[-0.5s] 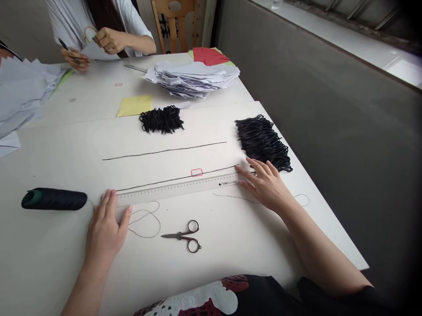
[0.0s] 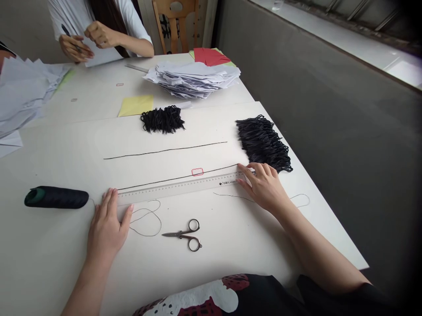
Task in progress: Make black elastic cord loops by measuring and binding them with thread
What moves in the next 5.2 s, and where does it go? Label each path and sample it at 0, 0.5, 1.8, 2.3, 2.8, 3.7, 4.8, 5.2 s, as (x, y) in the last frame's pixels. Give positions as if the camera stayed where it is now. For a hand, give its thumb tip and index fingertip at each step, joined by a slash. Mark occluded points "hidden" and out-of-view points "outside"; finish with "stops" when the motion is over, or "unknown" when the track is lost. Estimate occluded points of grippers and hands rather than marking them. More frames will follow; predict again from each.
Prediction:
clear plastic ruler: (181, 187) (181, 187) (181, 187) (182, 183) (182, 182) (187, 183) stops
right hand: (240, 178)/(239, 165) (237, 180)/(238, 165) (240, 188)/(244, 180) (239, 186)/(245, 173) (240, 186)/(245, 171) (238, 187)/(243, 174) (125, 189)/(115, 187) (126, 195)/(118, 193)

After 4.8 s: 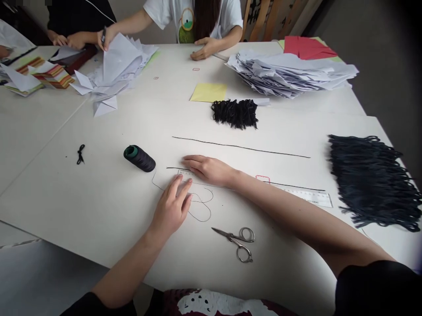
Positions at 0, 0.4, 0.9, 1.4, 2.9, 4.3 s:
black elastic cord: (241, 176) (240, 177) (246, 178) (249, 178) (240, 176) (239, 147)
clear plastic ruler: (260, 188) (265, 188) (245, 189) stops
right hand: (191, 169)/(181, 164) (190, 174)/(181, 169) (198, 178)/(189, 170) (205, 180)/(194, 172) (223, 204)/(227, 178) (293, 167)/(308, 156)

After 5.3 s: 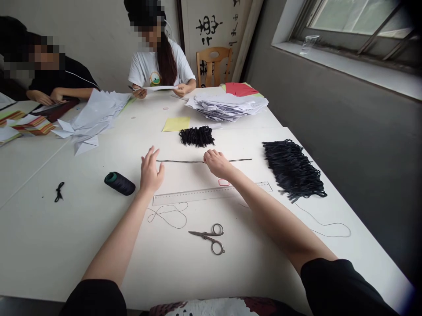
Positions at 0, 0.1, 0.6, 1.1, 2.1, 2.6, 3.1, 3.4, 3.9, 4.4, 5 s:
black elastic cord: (201, 162) (201, 162) (216, 166) (199, 164) (219, 170) (229, 155) (228, 152) (232, 153) (241, 155) (254, 158) (229, 167)
black elastic cord: (201, 161) (201, 162) (217, 166) (199, 165) (219, 171) (229, 156) (228, 153) (233, 154) (241, 155) (254, 160) (229, 168)
left hand: (164, 162)/(161, 149) (177, 157)/(179, 147) (215, 166)/(213, 174) (182, 143)/(178, 152) (212, 179)/(208, 190) (208, 194)/(215, 171) (224, 182)/(232, 183) (230, 193)/(232, 193) (230, 191)/(229, 193) (229, 192)/(227, 193) (225, 179)/(235, 171)
right hand: (210, 160)/(205, 163) (209, 161)/(206, 165) (224, 164)/(224, 168) (210, 174)/(210, 180) (229, 163)/(226, 170) (230, 148)/(231, 158) (229, 143)/(230, 151) (236, 137)/(237, 148) (247, 133)/(247, 145) (276, 131)/(273, 145) (226, 144)/(234, 154)

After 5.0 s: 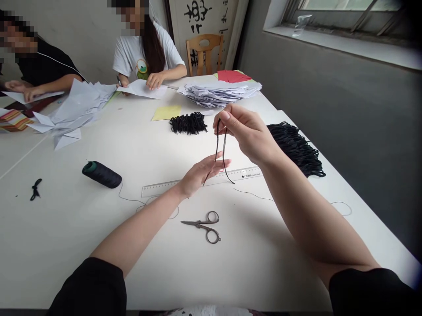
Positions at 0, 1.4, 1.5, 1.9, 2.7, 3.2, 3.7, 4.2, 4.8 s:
black elastic cord: (219, 140) (230, 157) (231, 157) (232, 159) (204, 164) (202, 159) (200, 163) (195, 156) (199, 160)
black elastic cord: (219, 140) (230, 157) (231, 157) (232, 159) (204, 164) (202, 159) (200, 163) (195, 156) (199, 160)
left hand: (217, 158)/(228, 152) (231, 181)/(234, 186) (232, 182)/(233, 188) (232, 182)/(233, 188) (197, 177)/(194, 181) (212, 166)/(210, 152) (203, 162)/(200, 166) (198, 157)/(199, 153) (200, 161)/(200, 164)
right hand: (214, 110)/(224, 125) (227, 96)/(239, 120) (228, 94)/(241, 119) (234, 96)/(245, 119) (216, 156)/(214, 159) (209, 156)/(207, 160) (204, 160)/(205, 164) (202, 157)/(201, 161) (203, 162)/(198, 157)

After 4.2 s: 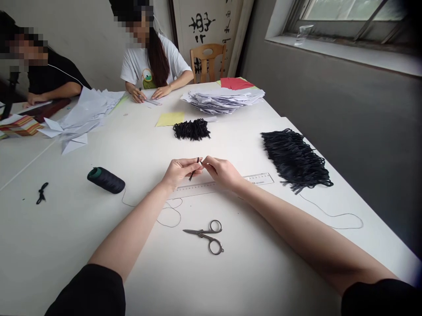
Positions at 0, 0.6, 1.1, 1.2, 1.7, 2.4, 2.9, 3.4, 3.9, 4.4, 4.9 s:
left hand: (202, 164)/(202, 160) (203, 169)/(203, 172) (206, 172)/(204, 175) (206, 171)/(203, 174) (203, 167)/(200, 172) (201, 162)/(199, 166) (202, 162)/(200, 165) (203, 162)/(202, 165) (201, 168)/(204, 171) (202, 164)/(200, 168) (204, 165)/(201, 168)

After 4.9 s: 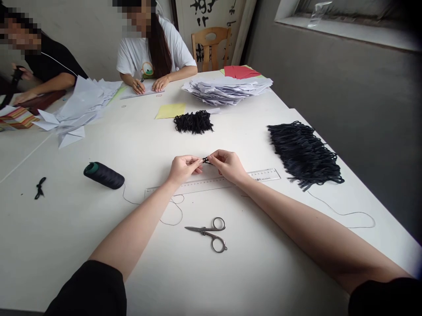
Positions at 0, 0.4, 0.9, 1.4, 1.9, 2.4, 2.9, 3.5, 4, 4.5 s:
black elastic cord: (206, 161) (209, 158) (207, 156) (203, 165) (207, 161) (208, 160) (208, 155) (214, 161) (222, 153) (288, 125)
black elastic cord: (206, 161) (209, 158) (207, 156) (203, 165) (207, 161) (208, 160) (208, 155) (214, 161) (222, 153) (288, 125)
left hand: (207, 160)/(203, 163) (206, 159)/(203, 161) (200, 161)/(196, 168) (204, 153)/(207, 163) (211, 163)/(208, 165) (210, 163)/(207, 166) (209, 161)/(207, 161) (219, 164)/(222, 161) (219, 167)/(220, 170) (220, 171)/(220, 174)
right hand: (207, 156)/(211, 163) (213, 150)/(215, 156) (216, 146)/(218, 152) (210, 154)/(214, 161) (209, 156)/(214, 163) (210, 154)/(216, 160) (214, 145)/(216, 152) (215, 154)/(218, 159) (226, 140)/(232, 146) (303, 110)/(302, 116)

